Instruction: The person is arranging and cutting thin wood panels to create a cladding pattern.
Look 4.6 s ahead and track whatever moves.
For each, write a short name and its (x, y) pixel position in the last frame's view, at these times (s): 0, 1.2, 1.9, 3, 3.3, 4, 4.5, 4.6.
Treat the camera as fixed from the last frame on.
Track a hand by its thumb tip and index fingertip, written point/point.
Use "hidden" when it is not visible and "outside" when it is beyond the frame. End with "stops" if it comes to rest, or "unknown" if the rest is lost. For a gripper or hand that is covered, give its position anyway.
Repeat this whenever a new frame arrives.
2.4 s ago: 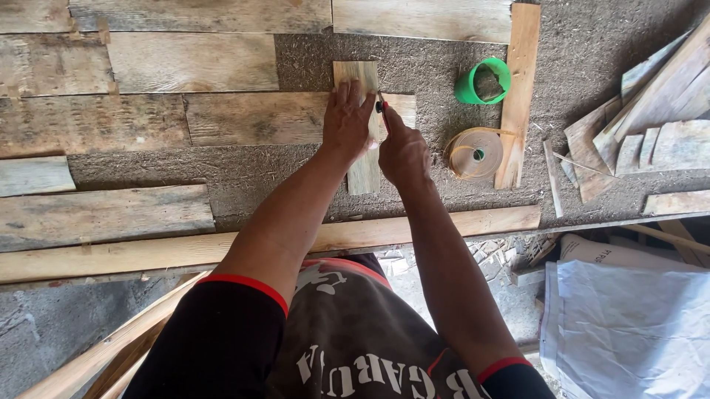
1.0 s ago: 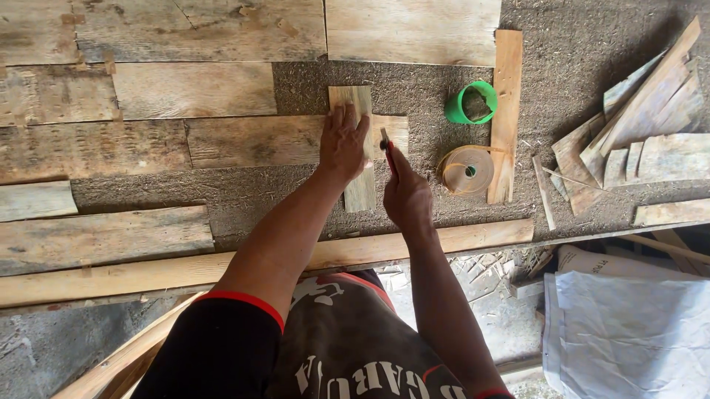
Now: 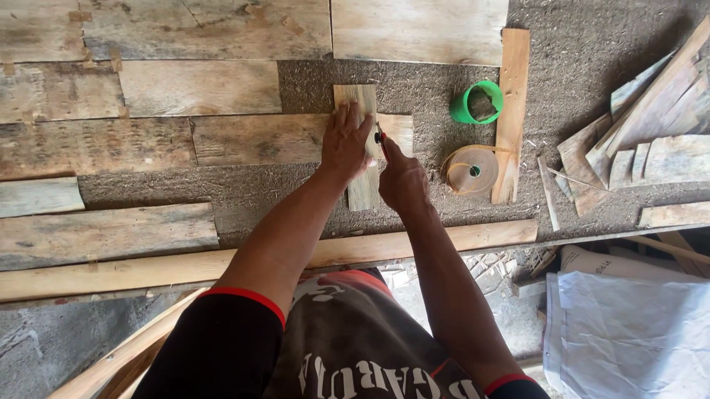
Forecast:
red utility knife: (383, 144) (385, 136) (384, 143) (390, 181) (389, 183) (555, 192) (567, 206) (567, 206)
narrow greenish wood strip: (358, 146) (359, 148) (358, 145) (359, 146) (360, 150) (552, 157) (563, 159) (563, 159)
left hand: (373, 163)/(369, 112) (373, 163)/(369, 112) (372, 161)/(370, 110) (374, 164)/(366, 106) (373, 141)/(349, 90) (387, 267)/(375, 219) (510, 368)/(529, 309) (506, 376)/(516, 313)
right hand: (389, 167)/(385, 137) (392, 151)/(389, 129) (392, 162)/(385, 134) (383, 196)/(392, 193) (379, 200)/(389, 195) (541, 202)/(550, 208) (382, 242)/(378, 226) (360, 260)/(359, 245)

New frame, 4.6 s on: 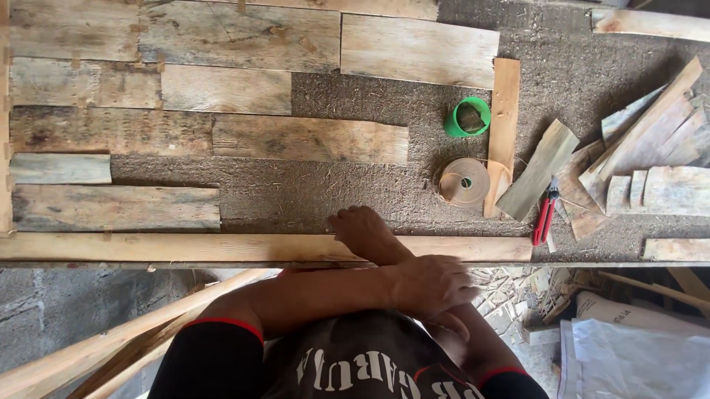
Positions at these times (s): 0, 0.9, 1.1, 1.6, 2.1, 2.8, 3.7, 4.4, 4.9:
tan wood panel with dark stain: (294, 139) (301, 138) (300, 134) (303, 135) (301, 137) (300, 134) (304, 125) stops
small square wood offcut: (392, 145) (401, 141) (399, 137) (401, 134) (371, 141) (416, 195) (418, 191) (579, 154) (562, 145)
left hand: (463, 340)/(479, 284) (331, 173)/(314, 142) (330, 171)/(314, 140) (329, 169)/(314, 138) (328, 170)/(315, 139) (328, 170)/(314, 137) (315, 171)/(284, 138) (316, 176)/(285, 143) (315, 177)/(283, 147)
right hand: (339, 241)/(341, 228) (394, 151)/(414, 136) (379, 143)/(419, 133) (376, 135)/(420, 123) (361, 145)/(368, 129) (423, 187)/(429, 183) (437, 184)/(440, 185) (598, 155)/(625, 160) (324, 150)/(314, 101)

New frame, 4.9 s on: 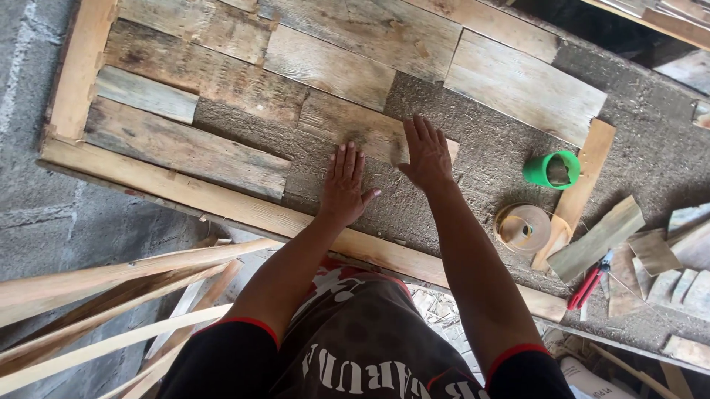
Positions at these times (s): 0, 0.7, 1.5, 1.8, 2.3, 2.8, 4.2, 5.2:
tan wood panel with dark stain: (377, 132) (363, 126) (392, 174) (393, 145) (388, 134) stops
left hand: (380, 189)/(360, 150) (370, 170)/(366, 167) (361, 137)/(370, 127) (278, 123)/(286, 112) (281, 140)/(293, 120) (285, 140)/(304, 118) stops
right hand: (398, 166)/(409, 117) (390, 193)/(418, 145) (468, 186)/(461, 186) (465, 176)/(460, 177) (462, 161)/(456, 163) (459, 161)/(454, 164) (448, 163)/(460, 160) (461, 168)/(461, 160)

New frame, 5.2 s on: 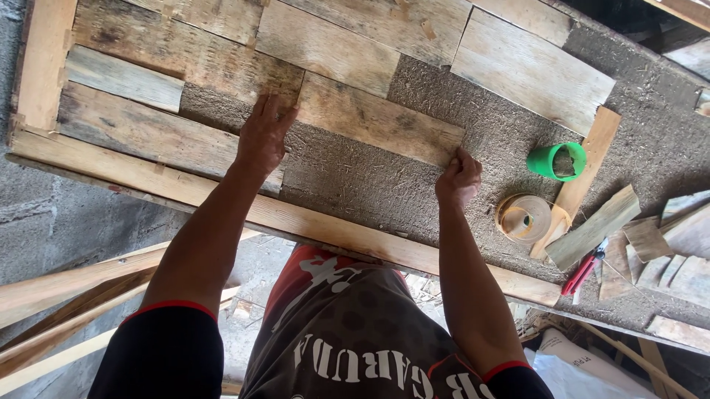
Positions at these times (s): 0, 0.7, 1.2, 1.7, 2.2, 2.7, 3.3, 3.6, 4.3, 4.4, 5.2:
tan wood panel with dark stain: (379, 120) (379, 120) (378, 119) (377, 120) (395, 130) stops
left hand: (276, 132)/(297, 107) (275, 131)/(297, 107) (275, 130)/(296, 107) (266, 118)/(277, 88) (308, 148)/(309, 150) outside outside outside (441, 267)/(429, 244) (438, 266)/(427, 241) (432, 271)/(435, 235)
right hand: (459, 159)/(459, 150) (457, 158)/(457, 151) (455, 164)/(458, 153) (457, 167)/(461, 154) (450, 195)/(453, 185) (424, 230)/(424, 220) (428, 250)/(430, 241) (469, 264)/(471, 255) (599, 274)/(610, 274) (592, 271)/(606, 267) (599, 265)/(625, 268)

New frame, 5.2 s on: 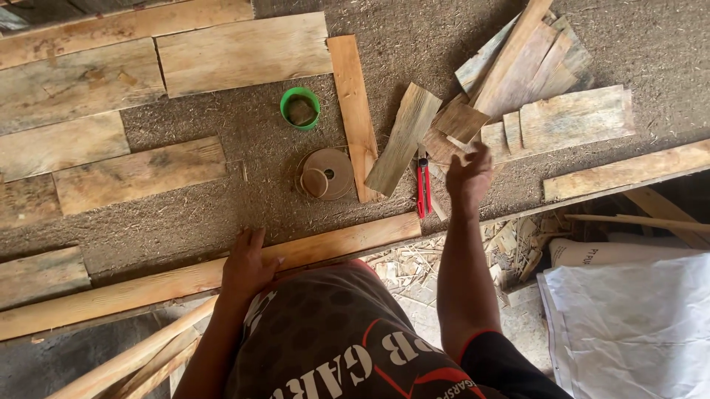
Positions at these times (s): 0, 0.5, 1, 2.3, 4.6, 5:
wide gray-streaked wood panel: (572, 117) (572, 117) (573, 116) (588, 107) (498, 87) (498, 87)
long brown wood panel with dark spots: hidden hidden hidden (525, 138) (576, 75) (416, 75)
right hand: (456, 156)/(475, 143) (469, 155)/(475, 133) (502, 136)/(529, 129) (560, 144)/(567, 148) (605, 172)/(593, 162) (483, 130)/(479, 126)

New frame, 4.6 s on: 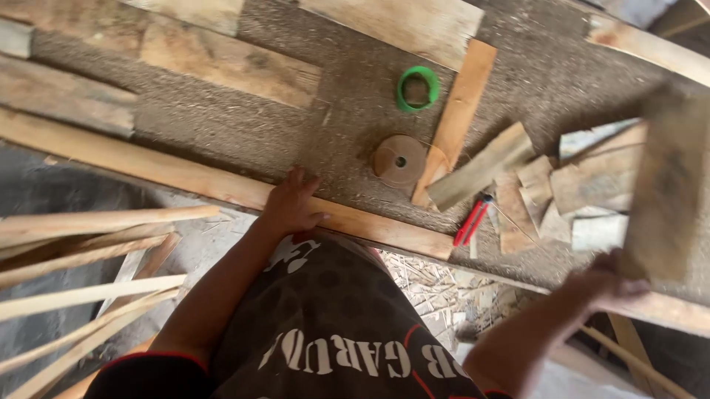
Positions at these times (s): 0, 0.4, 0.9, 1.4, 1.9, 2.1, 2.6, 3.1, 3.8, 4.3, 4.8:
wide gray-streaked wood panel: (596, 180) (596, 180) (596, 180) (596, 180) (642, 147) (652, 151) (483, 116) (339, 122) (233, 147) (186, 147) (170, 137)
long brown wood panel with dark spots: (666, 186) (520, 110) (518, 95) (669, 180) (663, 186) stops
left hand: (325, 218)/(316, 178) (322, 217)/(316, 176) (320, 218)/(313, 180) (320, 218)/(312, 179) (321, 221)/(313, 179) (322, 221)/(313, 181) (336, 188)/(323, 166) (277, 158)/(278, 155) (198, 153)/(198, 149) (162, 145)/(159, 139) (162, 131)/(161, 128)
right hand: (652, 290)/(643, 274) (571, 197)/(567, 191) (553, 185)/(550, 175) (618, 215)/(615, 220) (584, 184)/(581, 185) (577, 174)/(571, 176) (407, 175)/(413, 157) (347, 163)/(351, 157) (332, 167)/(335, 164) (300, 162)/(302, 161) (283, 158)/(290, 159)

